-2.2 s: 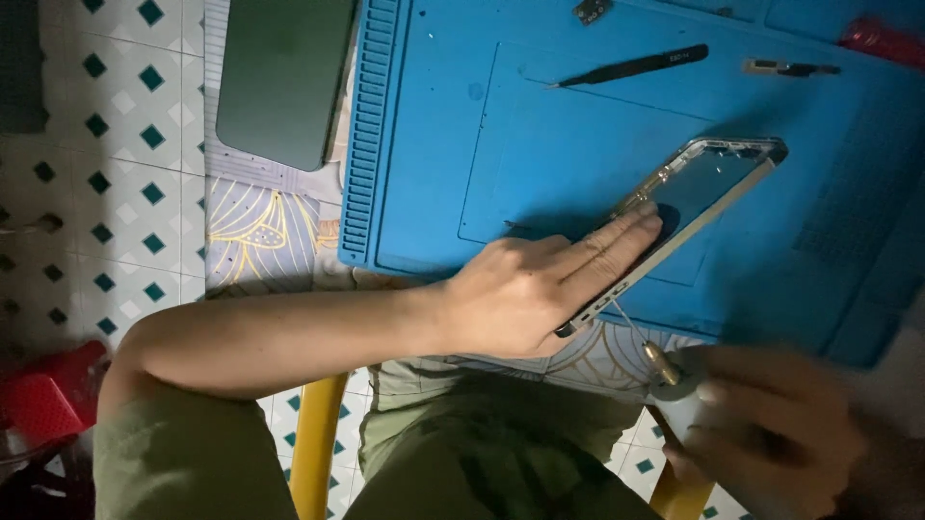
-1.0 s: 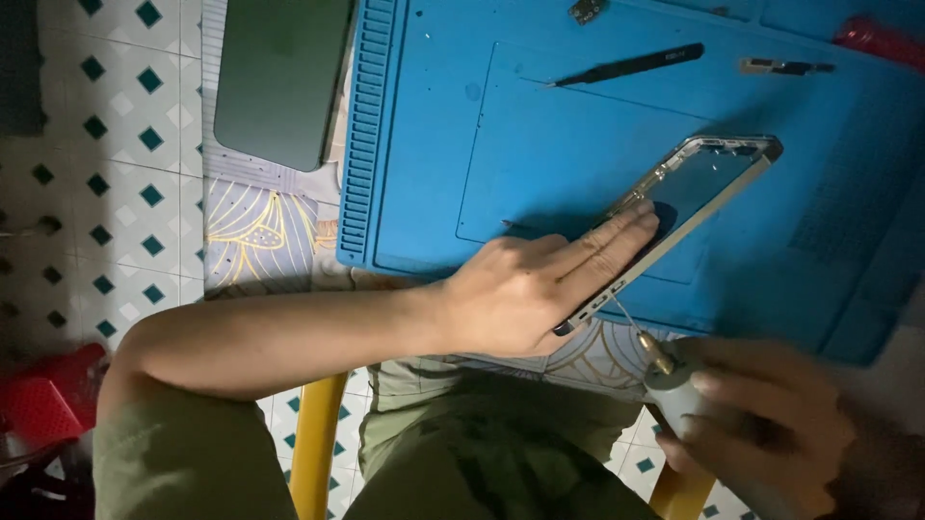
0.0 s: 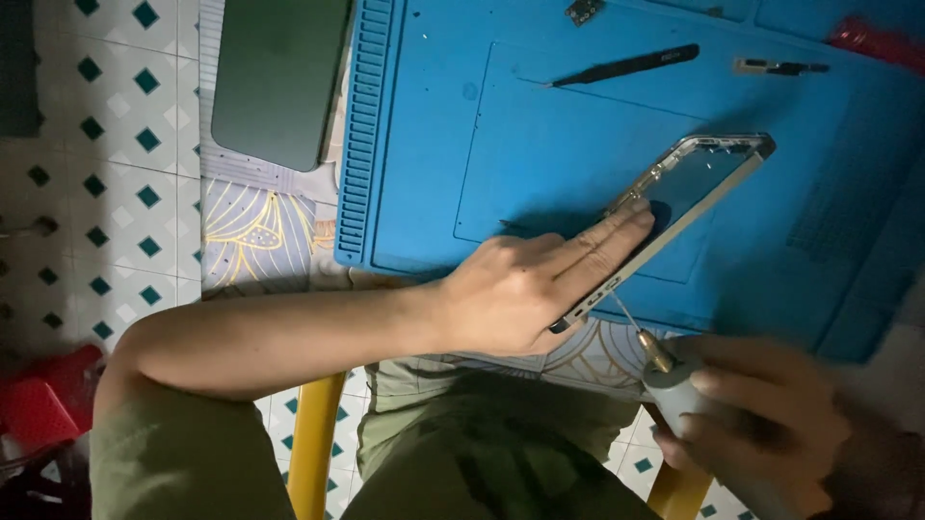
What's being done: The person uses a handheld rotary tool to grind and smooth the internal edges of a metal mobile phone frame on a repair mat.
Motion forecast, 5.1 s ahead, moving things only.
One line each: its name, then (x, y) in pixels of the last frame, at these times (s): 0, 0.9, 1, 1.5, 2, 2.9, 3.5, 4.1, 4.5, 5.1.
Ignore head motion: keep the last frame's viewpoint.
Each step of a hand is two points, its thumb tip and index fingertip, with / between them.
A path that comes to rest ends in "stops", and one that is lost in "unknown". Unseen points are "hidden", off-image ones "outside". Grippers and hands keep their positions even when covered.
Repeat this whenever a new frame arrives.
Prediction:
left hand: (569, 282)/(639, 231) (572, 280)/(639, 234) (575, 280)/(638, 233) (581, 280)/(638, 233) (579, 282)/(637, 230) (581, 276)/(640, 232) (592, 284)/(639, 230) (587, 294)/(638, 233) (593, 293)/(640, 230) (580, 283)/(639, 232)

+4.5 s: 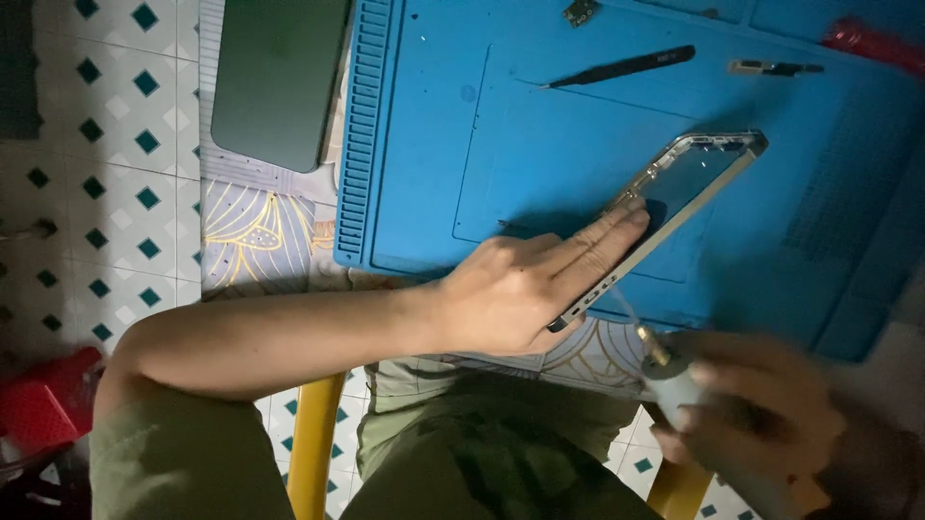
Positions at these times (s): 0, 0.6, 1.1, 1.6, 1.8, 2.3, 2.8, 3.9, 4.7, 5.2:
grey handheld rotary tool: (698, 422) (693, 425) (691, 427) (697, 423) (696, 421) (700, 427) (687, 412) (684, 408) (688, 417) (704, 406)
left hand: (588, 293)/(634, 230) (576, 283)/(633, 232) (578, 280)/(635, 231) (588, 293)/(632, 230) (588, 287)/(632, 230) (587, 294)/(637, 231) (595, 300)/(631, 227) (592, 286)/(631, 230) (601, 310)/(634, 226) (596, 307)/(634, 225)
right hand: (662, 439)/(682, 422) (655, 436)/(676, 423) (662, 442)/(677, 427) (655, 439)/(678, 431) (664, 448)/(680, 431) (678, 419)/(719, 360) (661, 425)/(684, 418) (670, 440)/(671, 419) (664, 424)/(683, 406) (677, 415)/(696, 391)

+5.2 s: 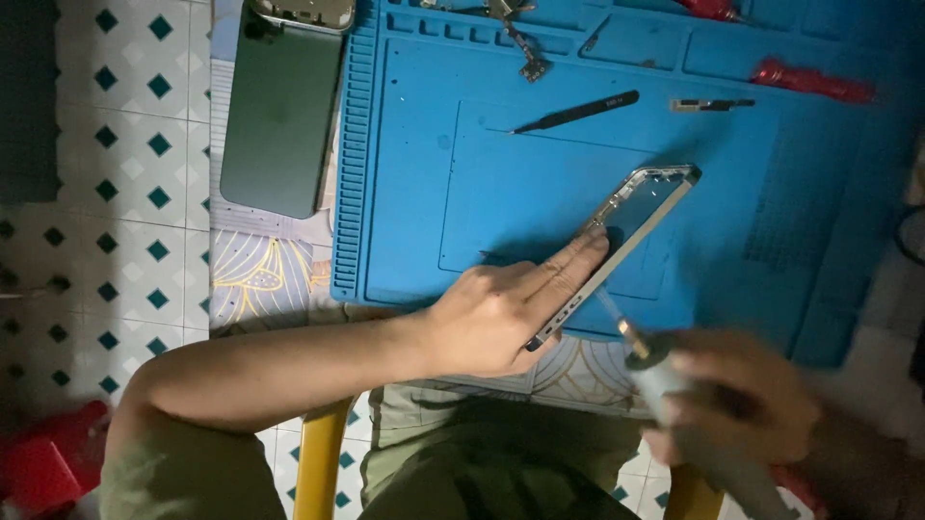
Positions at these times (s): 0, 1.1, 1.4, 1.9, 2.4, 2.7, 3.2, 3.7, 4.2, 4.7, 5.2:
right hand: (661, 428)/(673, 402) (641, 443)/(667, 417) (660, 425)/(676, 387) (666, 419)/(671, 390) (663, 432)/(681, 400) (672, 425)/(679, 390) (652, 432)/(669, 403) (666, 405)/(677, 359) (675, 437)/(690, 398) (649, 435)/(675, 410) (649, 436)/(668, 427)

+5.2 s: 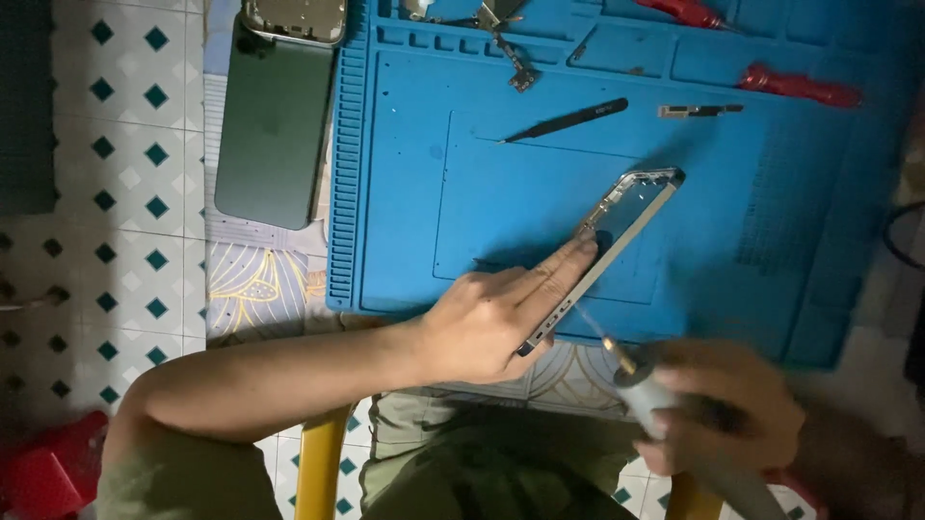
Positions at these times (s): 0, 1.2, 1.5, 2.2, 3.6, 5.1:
right hand: (644, 439)/(662, 430) (649, 426)/(670, 388) (652, 429)/(670, 392) (653, 430)/(666, 405) (658, 432)/(671, 383) (663, 424)/(674, 373)

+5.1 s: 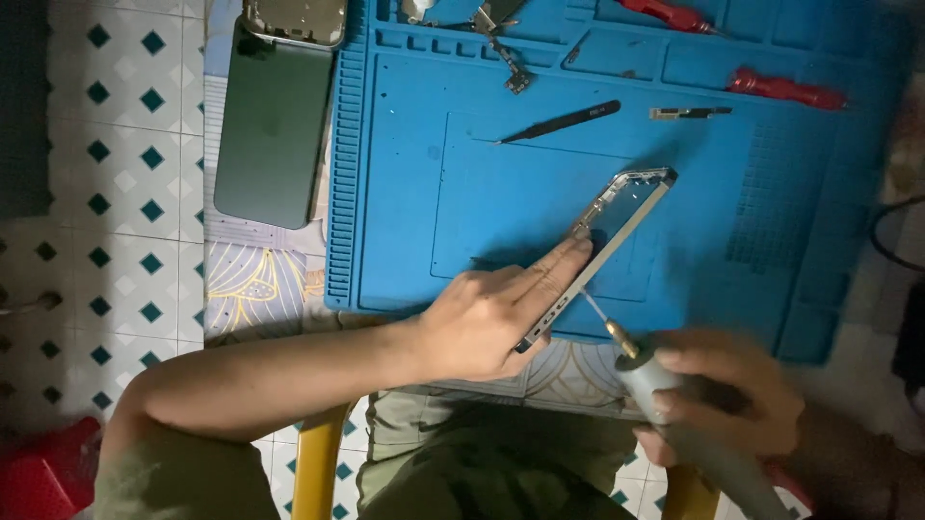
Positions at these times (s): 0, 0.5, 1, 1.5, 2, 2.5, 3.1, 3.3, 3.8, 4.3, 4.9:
right hand: (657, 420)/(667, 369) (660, 417)/(670, 368) (663, 414)/(667, 360) (655, 418)/(664, 372) (660, 412)/(666, 364) (654, 410)/(662, 394) (657, 416)/(668, 365) (651, 410)/(660, 387) (647, 427)/(664, 387) (666, 407)/(668, 352) (663, 407)/(670, 353)

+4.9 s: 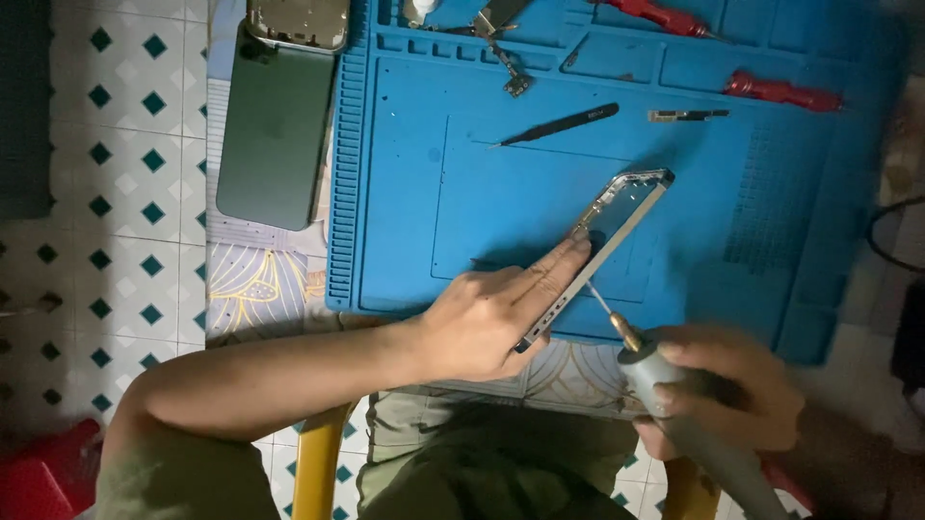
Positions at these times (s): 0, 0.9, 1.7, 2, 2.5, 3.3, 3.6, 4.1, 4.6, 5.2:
grey handheld rotary tool: (675, 409) (675, 414) (682, 403) (677, 407) (690, 408) (701, 397) (693, 401) stops
right hand: (664, 407)/(670, 354) (651, 426)/(666, 378) (664, 410)/(675, 362) (660, 413)/(673, 358) (675, 402)/(685, 345) (677, 404)/(695, 335) (678, 396)/(698, 337) stops

